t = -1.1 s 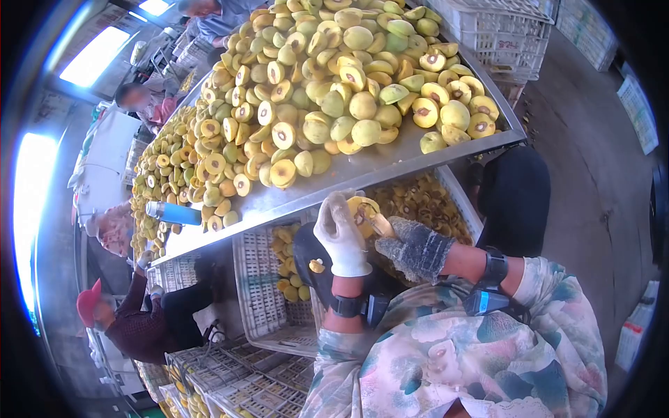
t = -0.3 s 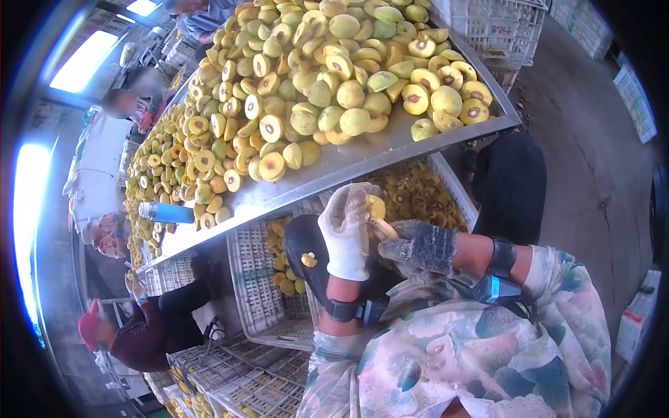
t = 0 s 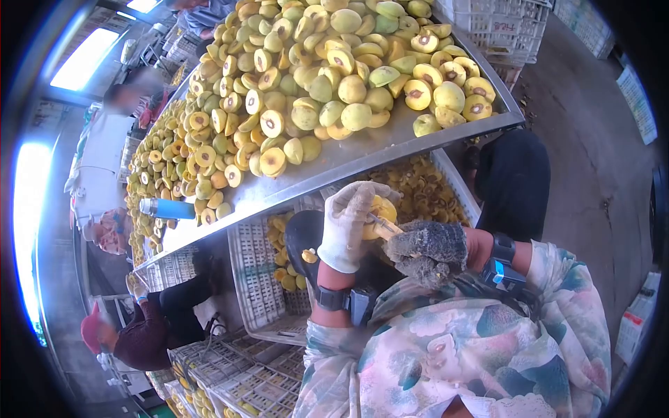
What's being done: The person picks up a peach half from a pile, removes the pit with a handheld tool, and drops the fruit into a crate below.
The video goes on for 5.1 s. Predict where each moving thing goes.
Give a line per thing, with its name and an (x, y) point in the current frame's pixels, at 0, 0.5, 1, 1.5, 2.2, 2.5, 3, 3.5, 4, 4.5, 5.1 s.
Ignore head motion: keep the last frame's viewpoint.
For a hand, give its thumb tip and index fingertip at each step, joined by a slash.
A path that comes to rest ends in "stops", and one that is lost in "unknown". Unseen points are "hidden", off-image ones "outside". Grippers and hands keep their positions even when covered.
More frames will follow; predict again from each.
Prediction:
wooden-handled pitting tool: (386, 228) (381, 240) (410, 218) (371, 207) (358, 227) (370, 242) (409, 225) (379, 189) (374, 204) (379, 226) (412, 233)
yellow peach half: (378, 215) (337, 206) hidden hidden hidden hidden hidden hidden hidden hidden hidden
yellow peach half: hidden hidden hidden (279, 184) (344, 211) (343, 212) hidden hidden hidden hidden hidden
orange-yellow peach half: (273, 162) (273, 162) (273, 162) (273, 162) (273, 162) (273, 162) (273, 162) (327, 159) (361, 183) (369, 196) hidden
left hand: (366, 184)/(384, 191) (305, 186)/(329, 182) (264, 172)/(235, 161) (277, 177)/(273, 171) (306, 194)/(339, 191) (300, 195)/(338, 188) (296, 172)/(270, 172) (318, 147)/(323, 141) (334, 175)/(347, 167) (327, 181)/(363, 171) (264, 183)/(238, 173)
right hand: (413, 240)/(392, 247) (402, 250)/(391, 256) (407, 226)/(410, 235) (373, 225)/(376, 228) (358, 253)/(356, 253) (398, 249)/(380, 254) (405, 241)/(408, 242) (379, 209)/(380, 215) (366, 223)/(364, 223) (401, 233)/(380, 244) (408, 249)/(413, 241)

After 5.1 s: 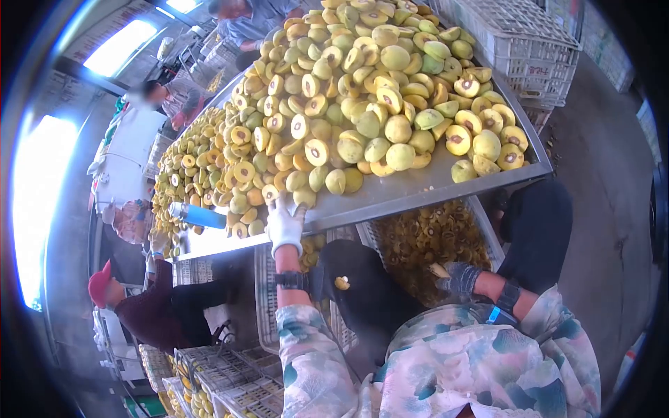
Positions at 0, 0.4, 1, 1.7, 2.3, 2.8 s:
wooden-handled pitting tool: (439, 271) (431, 261) (392, 245) (403, 266) (425, 269) (443, 267)
yellow-green peach half: (304, 198) (300, 196) (363, 231) (392, 244) (388, 220) (294, 291)
left hand: (303, 208)/(278, 195) (310, 196)/(293, 190) (333, 221)/(355, 208) (377, 232)/(384, 220) (378, 208)/(381, 194) (298, 294)/(287, 281)
right hand: (434, 285)/(439, 277) (429, 275)/(432, 268) (386, 268)/(387, 264) (404, 291)/(399, 290) (438, 264)/(426, 267) (441, 282)/(448, 273)

